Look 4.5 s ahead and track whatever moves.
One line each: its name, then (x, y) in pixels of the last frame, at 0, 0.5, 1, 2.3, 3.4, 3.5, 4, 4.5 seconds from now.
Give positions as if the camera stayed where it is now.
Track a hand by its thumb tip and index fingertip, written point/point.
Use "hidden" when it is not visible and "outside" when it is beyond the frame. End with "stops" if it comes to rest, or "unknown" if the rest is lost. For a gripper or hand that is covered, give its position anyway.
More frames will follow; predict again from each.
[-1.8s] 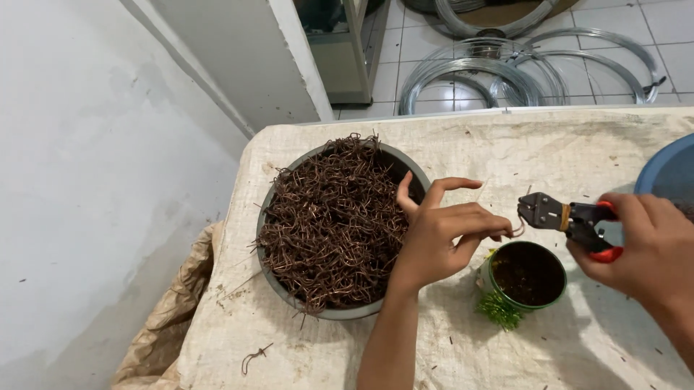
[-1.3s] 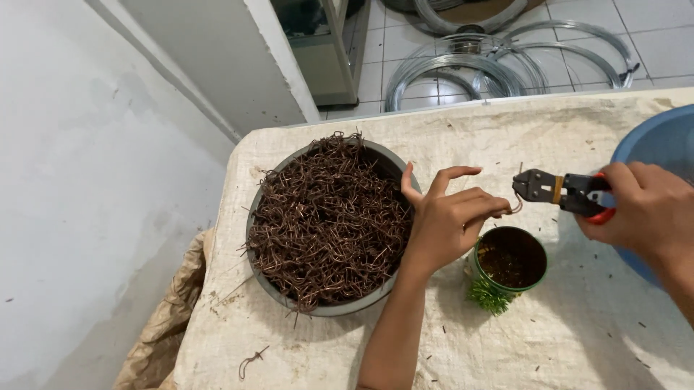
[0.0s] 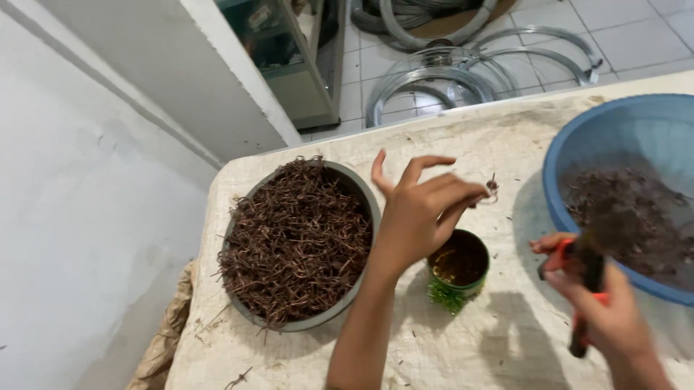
bolt cutters with red and black handles: (592, 251) (554, 277) (546, 261) (536, 256) (509, 230) (511, 232) (511, 231) (513, 214)
bent rusty wire piece: hidden hidden hidden (369, 180) (475, 221) (476, 224) (489, 225) (491, 194)
left hand: (475, 204)/(485, 195) (640, 189)/(667, 148) (364, 212)/(361, 207) (356, 179)/(347, 174) (455, 201)/(446, 200) (455, 202)/(447, 199) (443, 203)/(432, 190) (463, 213)/(468, 216)
right hand: (554, 274)/(551, 268) (524, 291)/(525, 267) (519, 288)/(523, 266) (514, 286)/(510, 260) (505, 266)/(516, 230) (510, 268)/(517, 234) (511, 261)/(519, 247) (514, 245)/(508, 230)

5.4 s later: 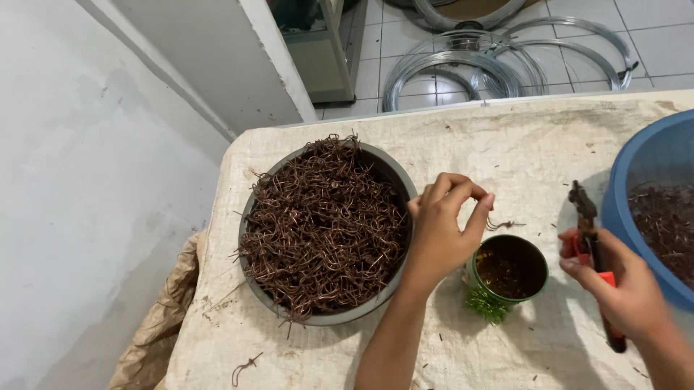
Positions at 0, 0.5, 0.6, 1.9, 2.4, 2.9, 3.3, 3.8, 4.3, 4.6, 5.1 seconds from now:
bolt cutters with red and black handles: (587, 227) (613, 259) (606, 261) (584, 251) (543, 189) (556, 200) (557, 203) (556, 204) (557, 200) (541, 185) (515, 184)
bent rusty wire piece: (502, 224) (502, 224) (508, 229) (516, 189) (480, 194) (488, 206) (492, 205) (494, 204) (494, 203) (487, 194) (479, 190)
left hand: (492, 203)/(486, 204) (514, 215)/(511, 210) (514, 222)/(511, 215) (511, 204)/(513, 191) (482, 200)/(459, 191) (488, 205)/(467, 204) (498, 206)/(473, 210) (499, 205)/(475, 211) (499, 205)/(479, 212) (490, 191)/(472, 198) (468, 183)/(458, 190)
right hand: (565, 261)/(564, 242) (574, 275)/(573, 254) (574, 275)/(569, 261) (568, 283)/(554, 251) (565, 218)/(592, 180) (582, 228)/(604, 185) (578, 234)/(615, 187) (579, 231)/(605, 189) (578, 212)/(600, 193) (583, 202)/(601, 185) (560, 204)/(576, 183)

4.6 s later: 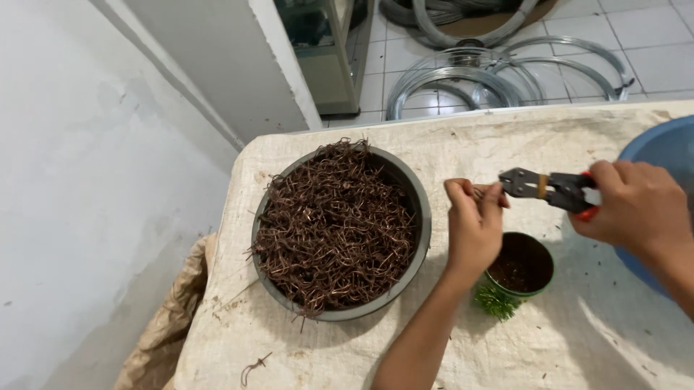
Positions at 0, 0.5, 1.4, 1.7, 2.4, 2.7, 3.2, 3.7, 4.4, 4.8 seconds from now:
bolt cutters with red and black handles: (543, 186) (518, 186) (537, 183) (558, 178) (567, 224) (584, 240) (616, 217) (592, 222) (611, 225) (607, 232)
bent rusty wire piece: (493, 190) (484, 190) (492, 196) (483, 194) (545, 196) hidden hidden hidden hidden hidden
left hand: (496, 187)/(479, 194) (473, 182)/(464, 190) (471, 184)/(462, 185) (467, 181)/(458, 181) (543, 201)/(534, 187) outside (579, 181)/(571, 168) (365, 203)/(370, 185) (368, 181)/(365, 176) (367, 159)/(357, 154)
right hand: (585, 201)/(600, 185) (563, 204)/(577, 183) (561, 225)/(560, 220) (572, 219)/(589, 230) (549, 253)/(550, 234) (555, 245)/(560, 230) (578, 246)/(580, 224) (556, 244)/(565, 227) (572, 241)/(574, 225) (570, 243)/(576, 226)

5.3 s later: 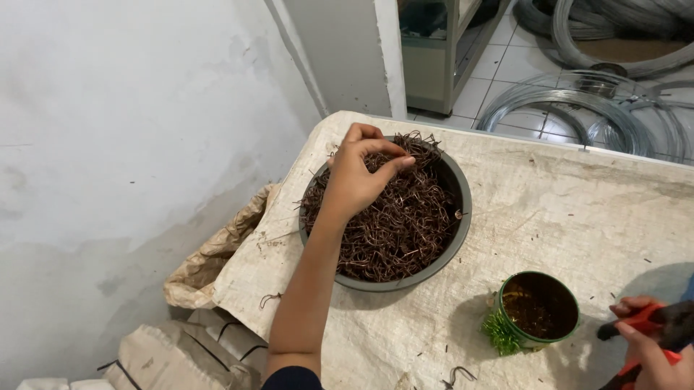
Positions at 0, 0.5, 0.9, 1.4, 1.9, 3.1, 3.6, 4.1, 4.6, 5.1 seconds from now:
bolt cutters with red and black handles: (667, 326) (681, 327) (657, 313) (644, 284) (630, 297) (620, 287) (612, 284) (622, 278) (623, 267) (622, 265)
bent rusty wire piece: (410, 165) (499, 212) (571, 230) (588, 246) (568, 251) (581, 259) (572, 254) (597, 257) (598, 228) (589, 222)
left hand: (416, 161)/(406, 155) (482, 189)/(484, 177) (561, 213)/(555, 201) (571, 228)/(571, 215) (556, 226)/(558, 213) (576, 234)/(571, 226) (575, 231)/(574, 225) (580, 221)/(581, 217) (589, 248)/(601, 241) (578, 245)/(591, 242)
right hand: (620, 323)/(630, 304) (624, 327)/(637, 307) (608, 326)/(629, 306) (628, 333)/(642, 297) (613, 335)/(612, 292) (597, 319)/(640, 288) (592, 313)/(628, 282) (603, 305)/(620, 290) (600, 300)/(622, 290) (599, 305)/(629, 276)

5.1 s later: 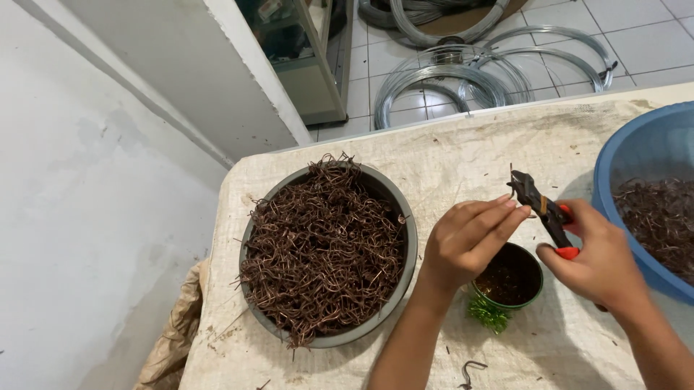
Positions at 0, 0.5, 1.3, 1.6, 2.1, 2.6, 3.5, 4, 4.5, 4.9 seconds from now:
bolt cutters with red and black handles: (543, 206) (534, 209) (535, 207) (536, 208) (537, 207) (533, 211) (534, 214) (536, 210) (533, 216) (564, 215)
bent rusty wire piece: (513, 190) (511, 195) (511, 198) (510, 199) (510, 199) (508, 202) (513, 205) (512, 202) (507, 207) (493, 196)
left hand: (513, 213)/(523, 208) (509, 216)/(513, 203) (501, 216)/(510, 203) (503, 216)/(509, 205) (505, 217)/(507, 204) (505, 220)/(504, 205) (509, 224)/(509, 210) (508, 221)/(505, 205) (501, 219)/(503, 201) (484, 202)/(483, 186)
right hand: (544, 248)/(552, 212) (534, 249)/(535, 217) (541, 249)/(551, 208) (542, 250)/(553, 206) (543, 251)/(553, 206) (540, 252)/(548, 209) (531, 245)/(546, 219) (538, 241)/(552, 233) (536, 255)/(550, 236) (557, 259)/(540, 232)

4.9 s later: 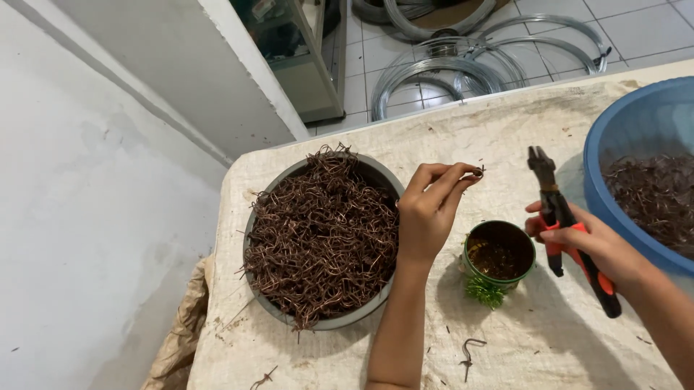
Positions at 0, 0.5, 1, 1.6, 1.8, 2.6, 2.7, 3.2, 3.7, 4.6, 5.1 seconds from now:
bolt cutters with red and black handles: (551, 193) (555, 215) (602, 253) (571, 194) (555, 192) (579, 186) (564, 185) (540, 203) (541, 208) (541, 211) (534, 201)
bent rusty wire piece: (477, 173) (479, 173) (481, 173) (478, 170) (478, 172) (495, 181) (498, 185) (495, 191) (493, 196) (501, 201) (498, 187)
left hand: (470, 180)/(468, 164) (469, 181)/(466, 164) (473, 181)/(472, 164) (471, 178)/(466, 161) (470, 179)/(468, 162) (489, 193)/(485, 174) (489, 198)/(486, 176) (488, 203)/(486, 184) (490, 206)/(486, 188) (496, 210)/(494, 194) (495, 201)/(493, 188)
right hand: (545, 235)/(529, 211) (548, 242)/(537, 218) (571, 295)/(562, 248) (571, 263)/(563, 232) (554, 259)/(554, 230) (570, 241)/(584, 230) (569, 248)/(585, 223) (569, 265)/(582, 220) (581, 266)/(600, 213) (570, 264)/(588, 216) (556, 247)/(574, 233)

